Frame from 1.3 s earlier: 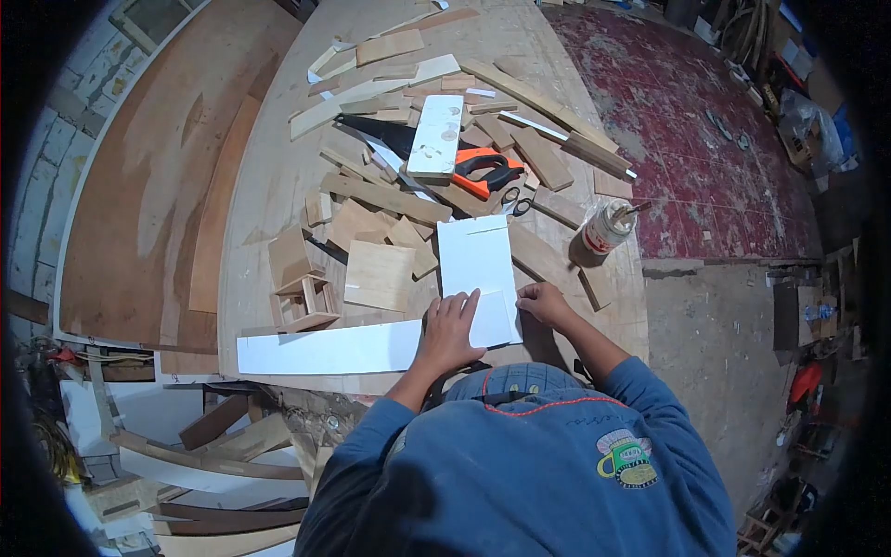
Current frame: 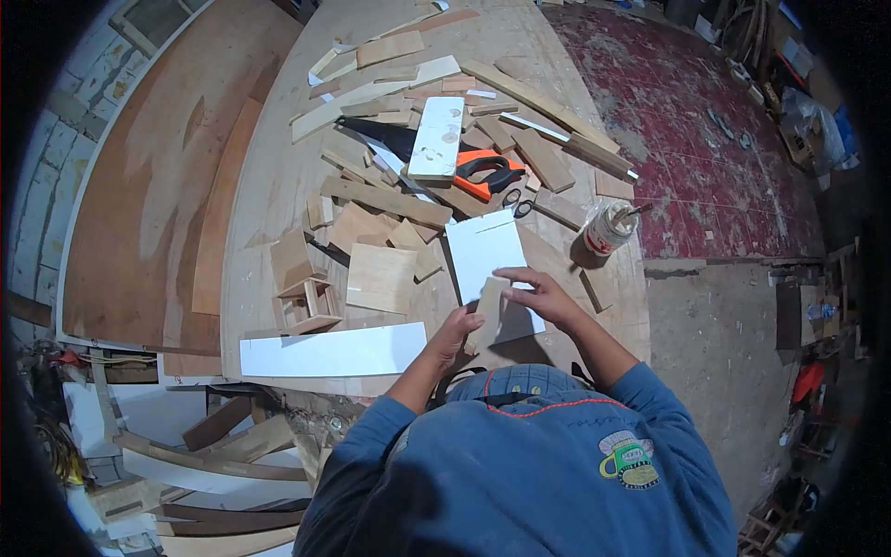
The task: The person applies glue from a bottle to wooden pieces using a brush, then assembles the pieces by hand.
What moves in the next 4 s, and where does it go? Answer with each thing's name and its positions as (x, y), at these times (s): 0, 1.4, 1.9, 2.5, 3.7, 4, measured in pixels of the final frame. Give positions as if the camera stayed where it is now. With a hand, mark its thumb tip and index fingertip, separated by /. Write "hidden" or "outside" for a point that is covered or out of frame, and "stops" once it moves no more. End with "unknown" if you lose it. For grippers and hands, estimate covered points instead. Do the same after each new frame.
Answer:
white rectangular laminate sheet: (491, 272) (477, 284) (449, 265) (364, 170) stops
small pale wood panel with white face: (489, 309) (416, 313) (431, 337) (427, 337) (433, 326) (423, 322)
brown square plywood panel: (358, 228) (358, 228) (358, 228) (358, 228) (361, 219) (391, 208)
long brown wood strip: (386, 201) (386, 201) (386, 201) (386, 201) (384, 180) (371, 172)
left hand: (483, 319)/(493, 302) (388, 315)/(413, 300) (405, 347)/(437, 332) (403, 343)/(427, 338) (407, 330)/(430, 328) (398, 329)/(431, 320)
right hand: (507, 286)/(500, 271) (503, 272)/(524, 251) (493, 221)/(495, 211) (394, 268)/(393, 243) (364, 222)/(368, 215) (400, 210)/(392, 204)

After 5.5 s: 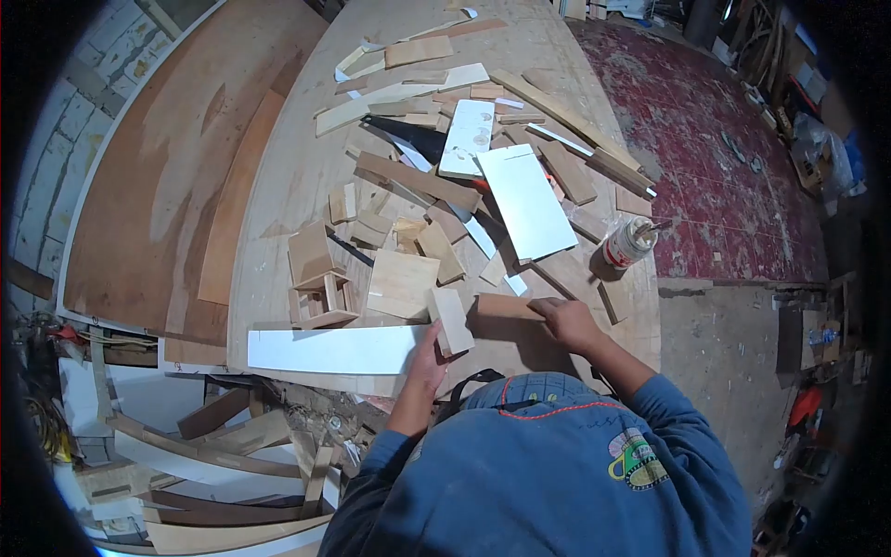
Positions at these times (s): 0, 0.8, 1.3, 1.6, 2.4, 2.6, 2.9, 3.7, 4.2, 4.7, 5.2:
white rectangular laminate sheet: (526, 202) (526, 202) (516, 205) (444, 178) (413, 194) stops
small pale wood panel with white face: (450, 322) (469, 301) (480, 288) stops
brown square plywood panel: (510, 316) (489, 282) (454, 282) (472, 262) (462, 313) (460, 304) (462, 302) (496, 342) (511, 356) (516, 360) (493, 341)
black-handled scissors: (540, 210) (540, 210) (540, 210) (540, 210) (537, 204) (543, 214) (546, 243) (539, 348) (534, 354) (537, 348) (555, 301)
left hand: (436, 322)/(449, 314) (482, 289)/(500, 269) (456, 296)/(463, 262) (482, 304)/(476, 258) (446, 305)/(457, 289) (448, 296)/(453, 287) (457, 296)/(458, 293) (487, 347)/(492, 337) (498, 364)/(504, 351) (511, 368)/(515, 352) (485, 346)/(491, 331)
right hand: (537, 331)/(535, 304) (510, 305)/(508, 299) (528, 219)/(549, 193) (475, 186)/(471, 187) (542, 216)/(536, 208) (552, 219)/(550, 218) (568, 251)/(558, 238) (566, 377)/(546, 344) (548, 388)/(541, 346) (546, 389)/(544, 343) (555, 305)/(554, 296)

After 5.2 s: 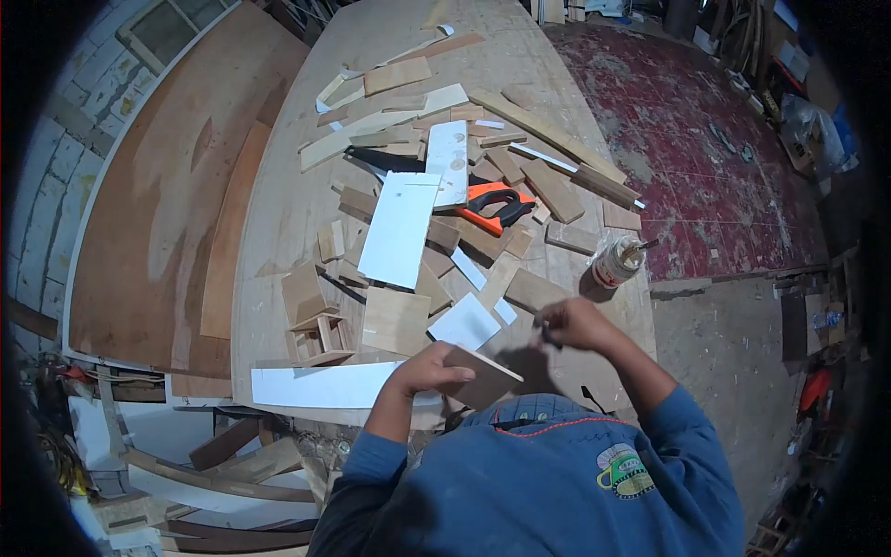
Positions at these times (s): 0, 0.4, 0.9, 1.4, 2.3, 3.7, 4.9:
brown square plywood panel: (480, 379) (442, 380) (427, 329) (430, 332) (422, 309) (449, 372) (457, 344)
black-handled scissors: (542, 333) (534, 240) (517, 237) (529, 268) stops
white sanding block: (447, 163) (447, 163) (447, 163) (447, 163) (442, 150) (446, 312) (477, 280)
left hand: (473, 383)/(479, 367) (417, 391)/(468, 360) (413, 343)/(453, 308) (420, 347)/(455, 311) (439, 342)/(429, 301) (451, 385)/(445, 326) (466, 377)/(455, 311)
right hand: (541, 337)/(541, 327) (548, 252)/(548, 250) (533, 253)/(531, 245) (519, 262)/(518, 254) (429, 177)/(460, 149) (508, 384)/(478, 274) (521, 389)/(501, 270)

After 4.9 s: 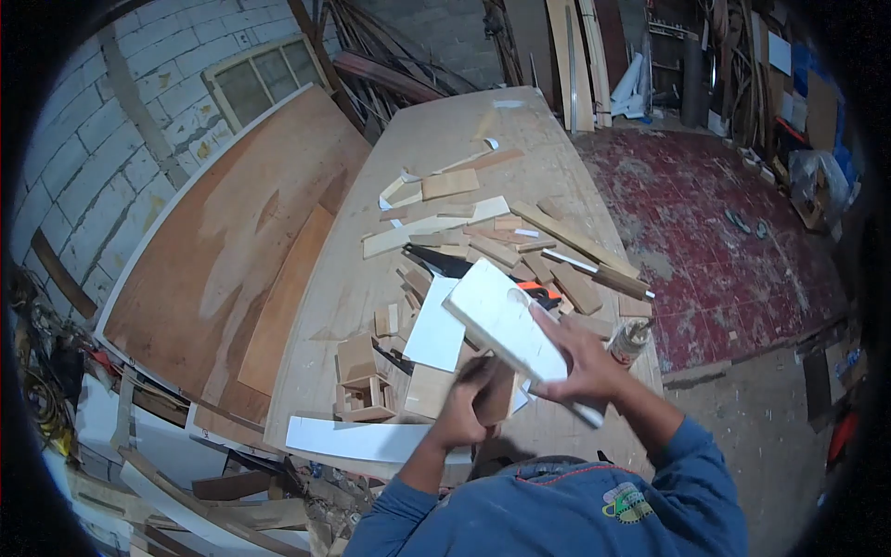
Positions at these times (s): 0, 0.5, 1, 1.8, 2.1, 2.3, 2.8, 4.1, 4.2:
brown square plywood panel: (493, 390) hidden hidden hidden hidden (454, 377) (408, 353) (455, 324) (464, 326)
white sanding block: (512, 327) (478, 383) (481, 398) (457, 355) (474, 343) (532, 317) (471, 353) (512, 303) (520, 294)
left hand: (497, 417)/(494, 364) (485, 420)/(482, 364) (485, 416)/(477, 367) (497, 416)/(488, 368) (494, 419)/(490, 370) (446, 394)/(471, 345) (423, 353)/(439, 330) (439, 335)/(455, 318) (448, 336)/(464, 321)
right hand: (540, 408)/(528, 323) (539, 417)/(504, 351) (534, 425)/(492, 357) (505, 416)/(496, 324) (512, 402)/(506, 315) (539, 353)/(547, 292) (496, 402)/(496, 327) (518, 366)/(541, 286) (523, 352)/(546, 274)

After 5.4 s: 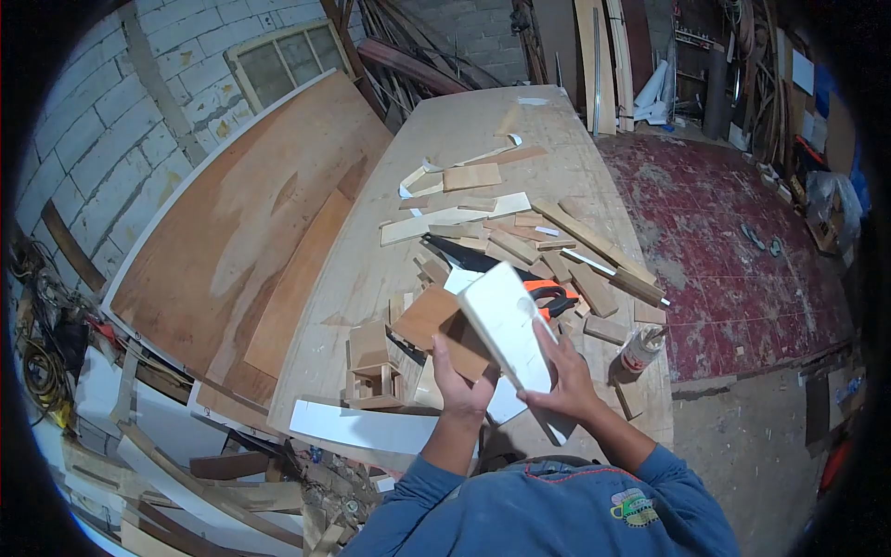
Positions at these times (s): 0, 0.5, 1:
brown square plywood panel: (441, 331) (467, 338) (494, 344)
white sanding block: (514, 338) (475, 349) (533, 307)
left hand: (430, 339)/(462, 312) (452, 333)/(487, 309) (496, 370)/(515, 333)
right hand: (520, 397)/(539, 319) (507, 414)/(510, 329) (539, 379)/(554, 296)

